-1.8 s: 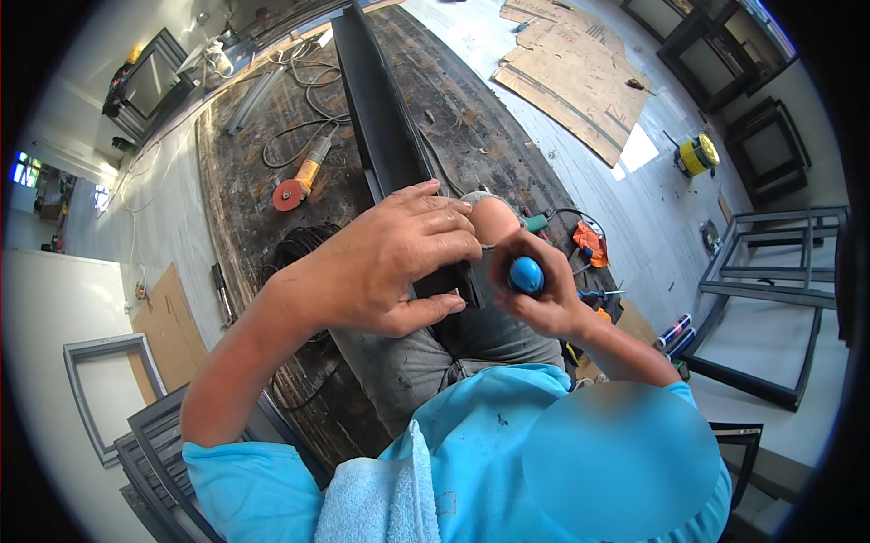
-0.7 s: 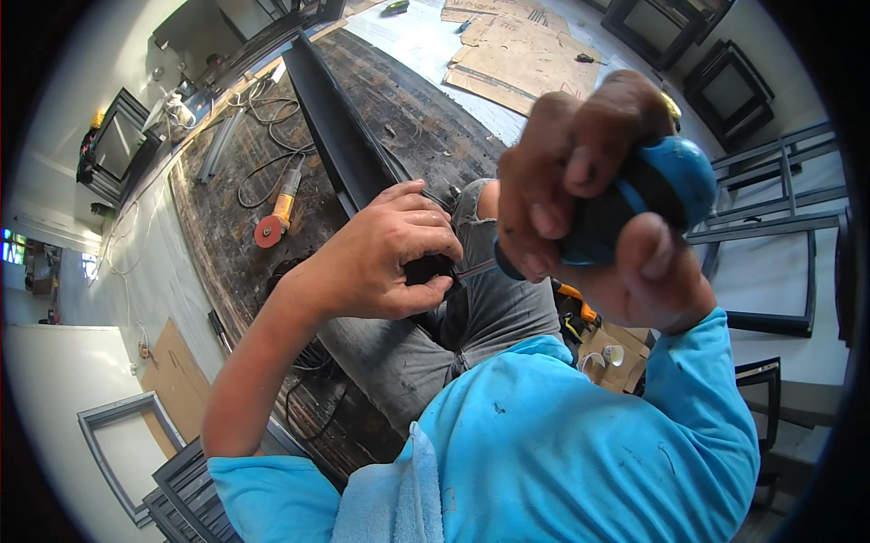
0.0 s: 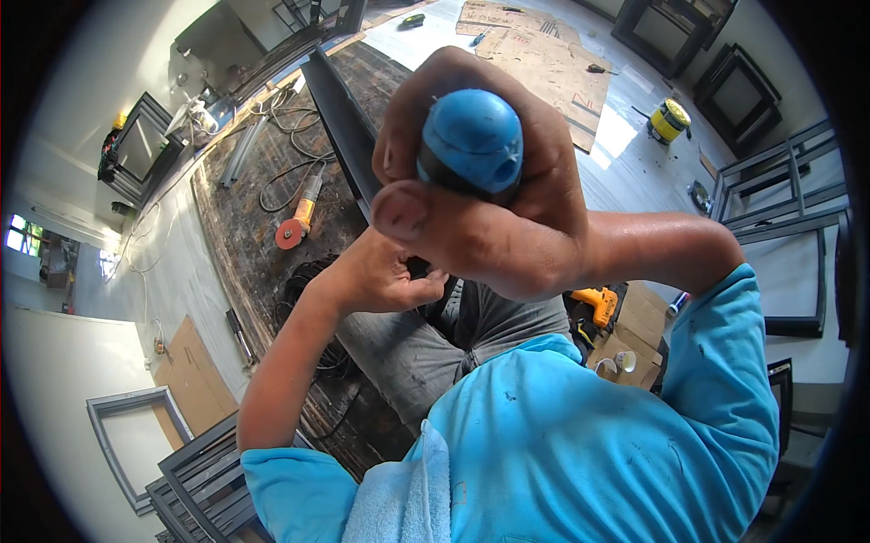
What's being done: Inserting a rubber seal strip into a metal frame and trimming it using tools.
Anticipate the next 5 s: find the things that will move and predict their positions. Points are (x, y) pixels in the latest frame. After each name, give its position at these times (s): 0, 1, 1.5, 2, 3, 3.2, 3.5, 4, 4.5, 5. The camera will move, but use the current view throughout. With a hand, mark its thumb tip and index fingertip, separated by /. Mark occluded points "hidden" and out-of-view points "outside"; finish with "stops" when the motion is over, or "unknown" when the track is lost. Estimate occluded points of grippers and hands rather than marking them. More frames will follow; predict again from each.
blue and black screwdriver: (469, 152) (395, 197) (481, 264) (435, 279) (409, 305) (411, 306) (397, 307) (292, 200) (254, 245) (221, 304)
black metal window frame with hinge: (347, 136) (319, 109) (368, 187) (334, 219) (302, 236) (303, 235) (294, 244) (285, 255) (280, 264) (290, 280)
left hand: (432, 297)/(441, 266) (423, 297)/(421, 264) (439, 299)/(431, 272) (415, 320)/(403, 311) (377, 331)/(379, 330) (388, 334)/(376, 336) (383, 328)/(362, 334) (376, 324)/(355, 340) (373, 322)/(351, 337) (368, 322)/(355, 337)
right hand: (375, 254)/(368, 154) (396, 277)/(386, 225) (470, 281)/(432, 244) (441, 300)/(395, 283) (409, 323)/(366, 321) (410, 323)/(367, 323) (402, 325)/(351, 321) (218, 93)/(200, 129) (164, 197)/(177, 199) (156, 304)/(147, 276)

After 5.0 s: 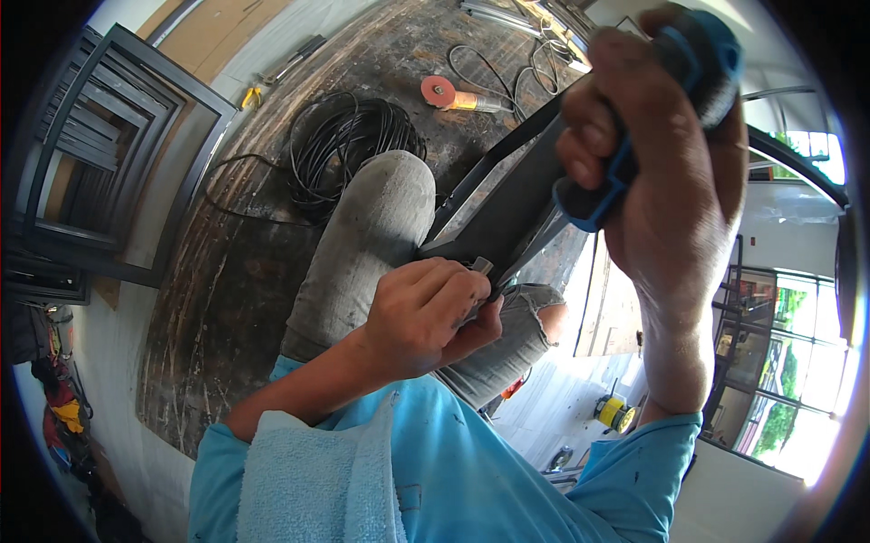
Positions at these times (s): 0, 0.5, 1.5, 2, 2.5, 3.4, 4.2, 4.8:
blue and black screwdriver: (605, 176) (500, 153) (587, 148) (583, 159) (545, 284) (543, 289) (534, 303) (568, 336)
black metal window frame with hinge: (523, 190) (505, 233) (521, 200) (488, 226) (550, 169) (542, 180) (543, 176) (569, 205)
left hand: (493, 302)/(484, 303) (496, 292)/(480, 285) (494, 300)/(479, 295) (495, 312)/(485, 304) (501, 305)/(486, 293) (502, 320)/(480, 304) (499, 318)/(489, 304) (492, 337)/(494, 318)
right hand: (636, 53)/(630, 21) (495, 15)/outside (602, 54)/(589, 44) (566, 82)/(574, 27) (520, 308)/(510, 260) (508, 329)/(501, 281) (501, 341)/(492, 295) (514, 335)/(544, 304)

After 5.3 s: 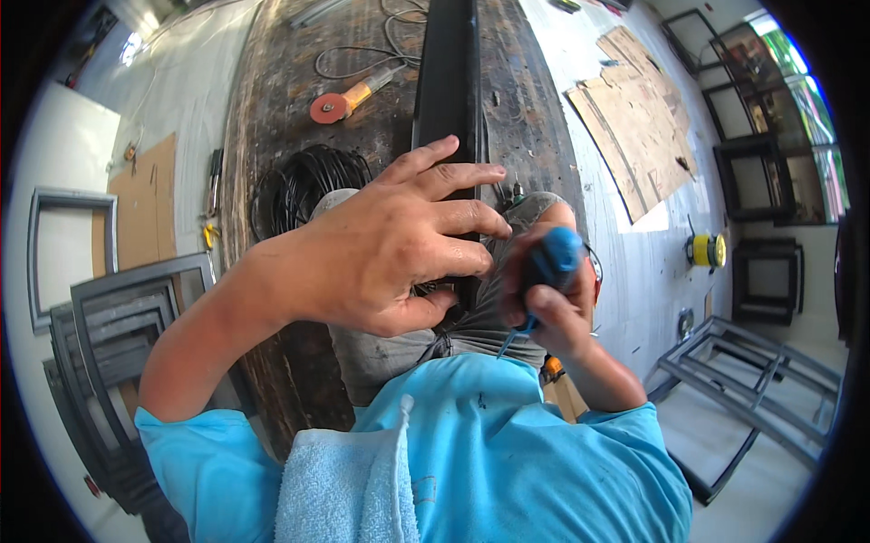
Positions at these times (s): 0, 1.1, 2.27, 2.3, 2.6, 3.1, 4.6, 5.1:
blue and black screwdriver: (544, 278) (639, 426) (707, 428) (704, 431) (709, 513) (555, 509) (635, 318) (577, 313)
black metal window frame with hinge: (449, 115) (519, 119) (523, 103) (525, 103) (537, 80) (522, 94) (539, 116) (541, 114)
left hand: (440, 290)/(473, 268) (515, 291)/(538, 287) (520, 292)/(556, 274) (525, 293)/(561, 272) (499, 286)/(531, 263) (589, 259)/(598, 241) (506, 279)/(531, 279) (500, 273)/(541, 256)
right hand: (537, 296)/(524, 235) (630, 529)/(690, 477) (603, 480)/(656, 387) (590, 489)/(648, 394) (510, 457)/(541, 368) (413, 493)/(425, 384) (572, 325)/(583, 288) (542, 329)/(543, 287)

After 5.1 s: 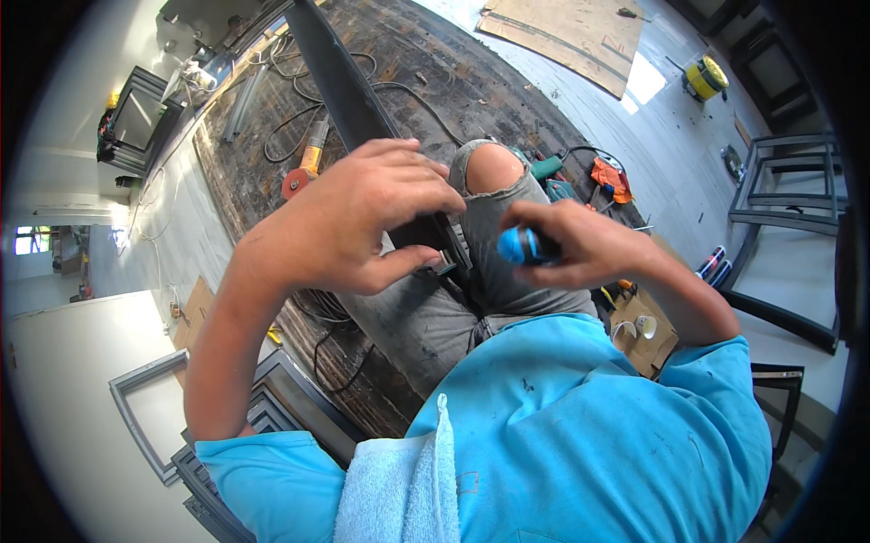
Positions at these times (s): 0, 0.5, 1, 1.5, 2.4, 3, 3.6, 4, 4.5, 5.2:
blue and black screwdriver: (525, 246) (565, 240) (575, 251) stops
black metal window frame with hinge: (353, 109) (375, 126) (409, 151) (466, 150) (445, 180) (437, 173) (454, 185) (454, 185) (454, 185) (438, 191)
orange and blue cloth: (610, 181) (610, 181) (610, 181) (610, 181) (605, 180) (632, 203) (575, 40) (405, 32) (478, 9) (630, 137)
left hand: (426, 254)/(455, 215) (401, 245)/(412, 171) (441, 269)/(436, 255) (471, 256)/(459, 221) (401, 202)/(366, 261) (401, 192)/(387, 249) (546, 31)/outside (335, 11)/(364, 14) (421, 198)/(388, 116) (383, 266)/(365, 212)
right hand: (533, 271)/(515, 230) (564, 250)/(566, 233) (497, 93)/(477, 99) (448, 46)/(437, 65) (569, 183)/(577, 176) (596, 186)/(606, 184) outside (410, 27)/(378, 46) (458, 4)/(437, 3) (604, 127)/(595, 105)

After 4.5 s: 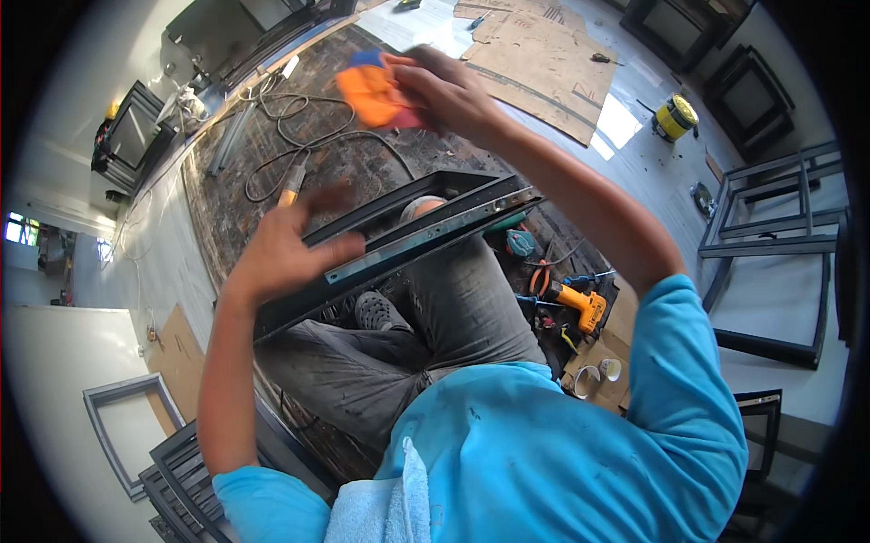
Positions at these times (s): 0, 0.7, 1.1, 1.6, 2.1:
black metal window frame with hinge: (394, 244) (388, 245) (399, 243) (375, 244) (378, 238)
orange and blue cloth: (379, 92) (535, 192) (495, 223) (442, 265) (344, 310)
left hand: (360, 255)/(337, 177) (335, 314)/(322, 263) (335, 300)/(317, 266) (334, 278)/(327, 250) (317, 228)/(318, 210)
right hand: (397, 70)/(384, 68) (543, 178)/(535, 157) (572, 200)/(561, 186) (477, 257)/(453, 248) (363, 314)/(349, 303)

